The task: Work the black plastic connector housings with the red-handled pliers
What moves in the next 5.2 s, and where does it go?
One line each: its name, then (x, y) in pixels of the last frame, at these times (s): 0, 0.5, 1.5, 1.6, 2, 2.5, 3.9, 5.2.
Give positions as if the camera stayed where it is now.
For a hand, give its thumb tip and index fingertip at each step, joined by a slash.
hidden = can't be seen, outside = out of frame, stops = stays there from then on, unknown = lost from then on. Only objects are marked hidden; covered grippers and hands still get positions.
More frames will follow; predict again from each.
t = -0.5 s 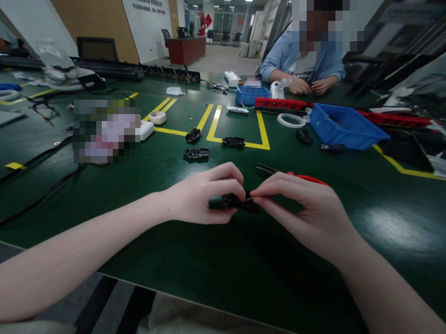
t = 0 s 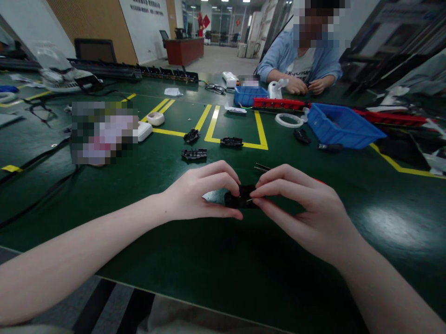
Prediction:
red-handled needle-nose pliers: (266, 169) (266, 169) (266, 169) (266, 169) (266, 169) (266, 169) (257, 208) (269, 203)
black plastic connector housing: (240, 198) (238, 202) (233, 192) (227, 183) (201, 150) (170, 168) (223, 192) (218, 190)
left hand: (239, 217)/(236, 197) (241, 221)/(237, 200) (232, 198)/(232, 187) (226, 188)/(233, 178) (195, 153)/(197, 147) (162, 173)/(166, 169) (218, 203)/(222, 194) (222, 199)/(222, 193)
right hand: (258, 197)/(251, 200) (251, 203)/(243, 205) (253, 190)/(246, 179) (272, 191)/(265, 177) (334, 242)/(337, 206) (291, 196)/(301, 172) (264, 218)/(263, 199) (268, 213)/(272, 196)

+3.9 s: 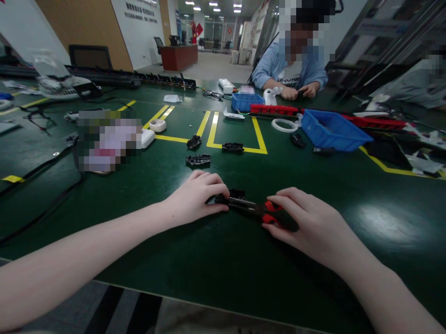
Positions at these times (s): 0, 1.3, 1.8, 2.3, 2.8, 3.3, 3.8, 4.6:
red-handled needle-nose pliers: (266, 212) (273, 204) (270, 206) (266, 208) stops
right hand: (269, 220)/(268, 202) (273, 215)/(276, 199) (270, 218)/(272, 202) (267, 220)/(267, 204) stops

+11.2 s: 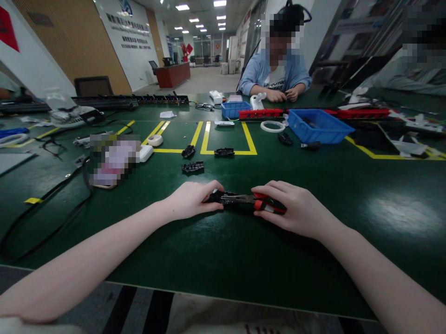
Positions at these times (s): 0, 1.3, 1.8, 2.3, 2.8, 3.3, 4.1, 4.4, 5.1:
red-handled needle-nose pliers: (254, 201) (262, 191) (262, 191) (262, 191) (263, 191) (266, 180) (277, 178) (283, 180) (274, 194)
black plastic connector housing: (221, 198) (270, 215) (272, 213) (266, 213) (259, 212) (253, 205) (249, 198) (245, 198) (249, 201)
left hand: (220, 206)/(221, 192) (261, 223)/(260, 215) (263, 219)/(263, 215) unknown
right hand: (259, 211)/(253, 191) (132, 261)/(131, 257) (102, 249)/(104, 235) (233, 193)/(227, 195) (268, 205)/(261, 183) (269, 190)/(270, 176) (283, 185)/(277, 174) (288, 185)/(280, 177) (264, 208)/(269, 191)

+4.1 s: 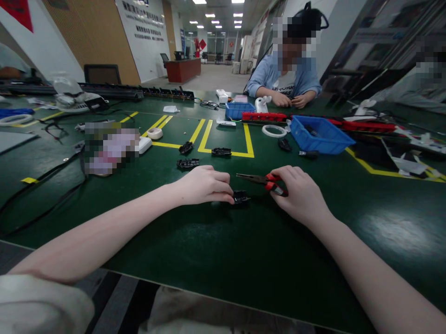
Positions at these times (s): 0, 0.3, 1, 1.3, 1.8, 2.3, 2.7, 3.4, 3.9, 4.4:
red-handled needle-nose pliers: (269, 182) (274, 185) (264, 198) (263, 197) (261, 195) (260, 195) (259, 196) (262, 193) (264, 190) (270, 185)
left hand: (234, 200)/(231, 195) (238, 212)/(233, 190) (237, 210)/(235, 197) (237, 211)/(235, 197) (238, 210)/(235, 197) (238, 211)/(235, 197) (238, 211)/(235, 198) (239, 214)/(233, 199) stops
right hand: (274, 190)/(270, 178) (278, 190)/(271, 181) (252, 211)/(260, 194) (252, 206)/(259, 192) (252, 202)/(259, 189) (253, 198)/(260, 190) (252, 199)/(259, 192) (255, 195)/(264, 191) (258, 192)/(267, 189) (245, 201)/(242, 204)

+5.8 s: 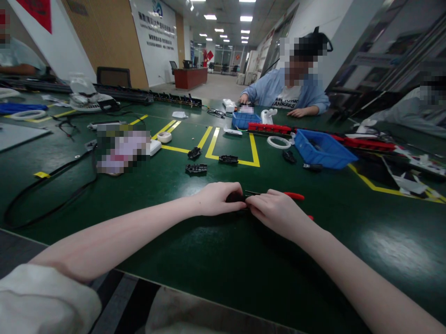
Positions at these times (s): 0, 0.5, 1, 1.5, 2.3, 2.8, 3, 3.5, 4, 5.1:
black plastic connector housing: (239, 199) (247, 200) (245, 191) (245, 197) (242, 216) (241, 215) (241, 215) (241, 215) (240, 217) (235, 217)
small metal pin: hidden hidden (245, 208) (245, 208) hidden hidden hidden hidden (247, 207) (238, 219)
left hand: (245, 206)/(240, 199) (239, 204)/(241, 197) (241, 196)/(237, 189) (241, 190)/(237, 184) (239, 209)/(236, 206) (245, 197)/(241, 192) (250, 203)/(245, 191) (245, 198)/(242, 195) (237, 229)/(240, 207) (235, 238)/(235, 213)
right hand: (251, 206)/(248, 209) (258, 210)/(253, 208) (263, 205)/(258, 204) (261, 211)/(259, 212) (267, 215)/(265, 217) (258, 205)/(259, 206) (249, 191)/(251, 194) (245, 193)/(246, 197) (253, 204)/(251, 206) (245, 219)/(243, 221)

